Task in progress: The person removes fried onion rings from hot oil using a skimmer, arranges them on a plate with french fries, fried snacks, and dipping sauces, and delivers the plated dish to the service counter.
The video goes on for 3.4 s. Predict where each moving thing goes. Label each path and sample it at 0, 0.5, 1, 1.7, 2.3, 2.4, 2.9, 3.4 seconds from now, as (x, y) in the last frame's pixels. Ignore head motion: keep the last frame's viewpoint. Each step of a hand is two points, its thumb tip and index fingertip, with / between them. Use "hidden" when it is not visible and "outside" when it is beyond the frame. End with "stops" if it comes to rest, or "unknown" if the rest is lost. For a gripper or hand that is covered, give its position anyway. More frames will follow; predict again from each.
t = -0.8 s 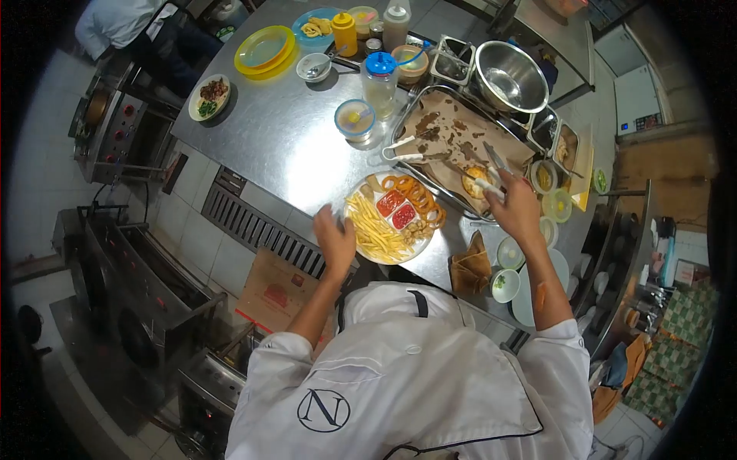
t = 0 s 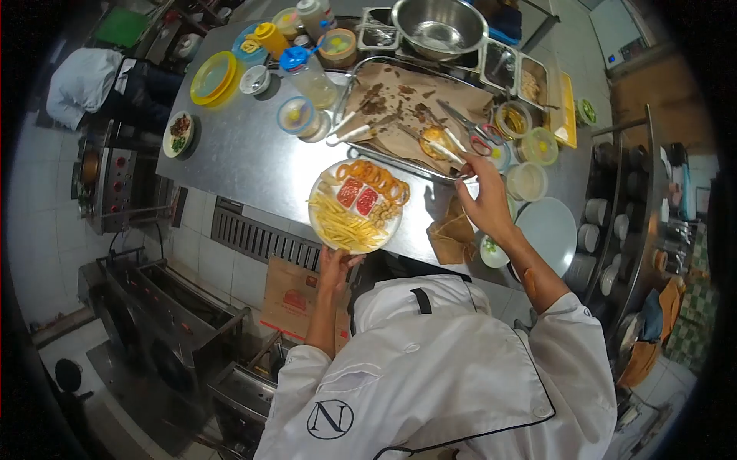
white plate of fries, onion rings and sauces: (356, 206) (356, 232) (463, 272) (658, 261) (680, 257) (684, 259) (690, 283) (688, 294)
left hand: (347, 245)/(339, 229) (344, 275)/(334, 255) (418, 313)/(413, 273) (648, 277)/(651, 260) (681, 254)/(681, 245) (686, 255)/(685, 246) (695, 269)/(695, 267) (693, 284)/(693, 283)
right hand: (465, 179)/(467, 149) (511, 253)/(510, 235) (543, 327)/(550, 313) (623, 366)/(629, 359) (701, 284)/(701, 282) (703, 280)/(702, 277) unknown

